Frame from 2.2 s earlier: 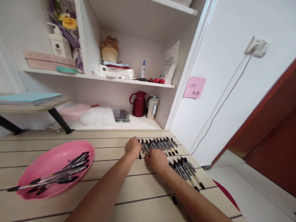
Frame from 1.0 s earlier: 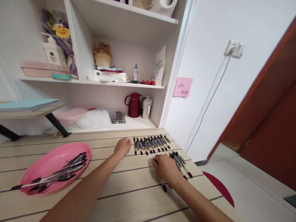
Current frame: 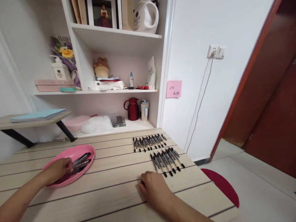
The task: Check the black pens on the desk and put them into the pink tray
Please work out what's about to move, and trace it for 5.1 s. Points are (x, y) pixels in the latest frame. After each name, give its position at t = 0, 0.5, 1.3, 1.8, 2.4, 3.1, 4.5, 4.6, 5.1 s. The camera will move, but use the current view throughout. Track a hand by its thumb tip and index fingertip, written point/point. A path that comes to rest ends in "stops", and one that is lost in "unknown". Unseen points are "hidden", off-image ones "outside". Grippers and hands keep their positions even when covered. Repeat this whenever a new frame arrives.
black gel pen: (74, 165) (128, 169) (132, 177) (133, 177) (131, 181) (132, 176) (139, 169) stops
clear and black pen cap: hidden (132, 154) (137, 161) (139, 160) (146, 152) (151, 150) (149, 162) stops
left hand: (72, 166)/(68, 170) (133, 169)/(130, 166) (136, 173)/(137, 175) (136, 173)/(139, 171) (135, 174)/(138, 169) (136, 169)/(136, 164) (143, 164)/(142, 159) stops
right hand: (141, 185)/(143, 187) (138, 156)/(133, 156) (136, 160)/(134, 160) (138, 158)/(136, 157) (147, 151)/(146, 148) (150, 150)/(149, 144) (150, 159)/(152, 159) (150, 159)/(152, 159) (149, 154)/(152, 158)

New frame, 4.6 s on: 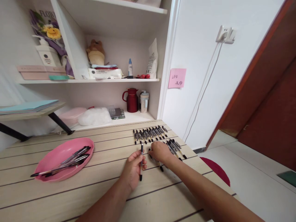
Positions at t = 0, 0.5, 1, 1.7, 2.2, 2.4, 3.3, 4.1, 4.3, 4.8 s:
right hand: (152, 151)/(153, 151) (150, 146)/(153, 150) (142, 142)/(146, 147) (143, 142)/(145, 147) (143, 142)/(142, 145) (143, 140)/(143, 144) (151, 147)/(153, 148) (158, 162)/(157, 163) (157, 161)/(157, 162) (165, 161)/(164, 163)

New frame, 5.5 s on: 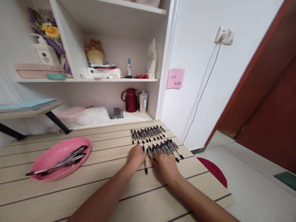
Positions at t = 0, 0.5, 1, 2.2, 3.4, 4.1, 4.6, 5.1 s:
left hand: (144, 154)/(144, 150) (145, 153)/(145, 151) (145, 154)/(146, 151) (107, 177)/(109, 177) (106, 179)/(111, 178) (108, 179)/(111, 178) (69, 153)/(69, 150) unknown
right hand: (155, 161)/(156, 164) (156, 159)/(157, 162) (160, 157)/(160, 160) (168, 147)/(166, 146) (150, 167)/(149, 170) (158, 153)/(156, 155) (153, 161)/(149, 162) (151, 164)/(147, 167)

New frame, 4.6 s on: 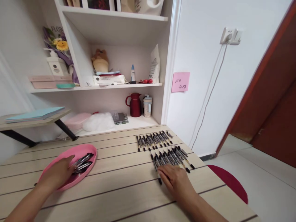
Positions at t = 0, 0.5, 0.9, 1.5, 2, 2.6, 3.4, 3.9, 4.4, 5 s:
black gel pen: hidden hidden (90, 167) (135, 184) (134, 186) stops
clear and black pen cap: hidden hidden (102, 152) (142, 162) (153, 153) (148, 160) (148, 160) (149, 163) stops
right hand: (162, 172)/(157, 173) (159, 175)/(155, 179) (159, 170)/(156, 173) (141, 158)/(143, 166) (152, 151)/(150, 146) (148, 161)/(150, 160) (151, 161)/(152, 163) (152, 161)/(154, 163) (146, 157)/(150, 165) (140, 160)/(143, 166)

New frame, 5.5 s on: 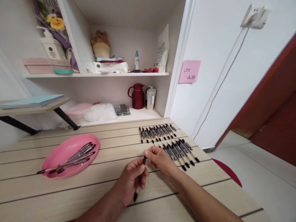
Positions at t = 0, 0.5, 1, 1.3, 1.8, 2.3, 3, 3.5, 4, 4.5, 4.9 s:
black gel pen: (140, 177) (140, 178) (140, 178) (142, 180) (139, 178) (140, 177) (140, 179) (144, 175) (152, 164) (155, 165) (155, 166)
left hand: (146, 166)/(146, 165) (146, 166)/(146, 165) (146, 166)/(147, 166) (147, 168)/(149, 167) (144, 166)/(146, 163) (142, 165)/(145, 161) (143, 166)/(146, 162) (148, 163)/(146, 156) (155, 154)/(153, 149) (153, 154)/(152, 148) (132, 151)/(133, 145)
right hand: (146, 151)/(148, 157) (146, 152)/(144, 154) (147, 152)/(145, 155) (154, 144)/(152, 142) (153, 147)/(153, 144) (161, 163)/(158, 165) (158, 162)/(159, 164) (163, 168)/(169, 174) (164, 168)/(168, 172) (169, 169)/(172, 175) (175, 186)/(178, 194)

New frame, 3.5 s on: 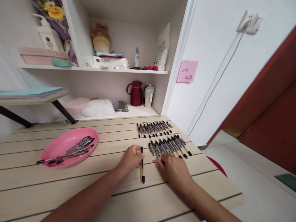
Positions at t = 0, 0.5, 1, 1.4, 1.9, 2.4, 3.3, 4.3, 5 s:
black gel pen: (142, 164) (149, 156) (152, 156) stops
black gel pen: hidden hidden hidden hidden (75, 148) (72, 137) (133, 162) (134, 163) (135, 170)
clear and black pen cap: hidden hidden hidden hidden hidden (82, 130) (139, 145) (138, 145) (146, 137)
left hand: (145, 155)/(144, 149) (152, 147)/(150, 143) (150, 147)/(150, 142) (131, 144)/(132, 138) (77, 147)/(78, 150) (80, 137)/(77, 139) (138, 156)/(138, 159) (139, 156)/(139, 160) (140, 160)/(144, 158)
right hand: (159, 160)/(164, 165) (160, 159)/(164, 164) (164, 161)/(168, 166) (170, 175)/(172, 182) (166, 182)/(168, 189) (162, 176)/(165, 184) (137, 145)/(134, 145) (137, 148)/(137, 142) (148, 137)/(146, 133)

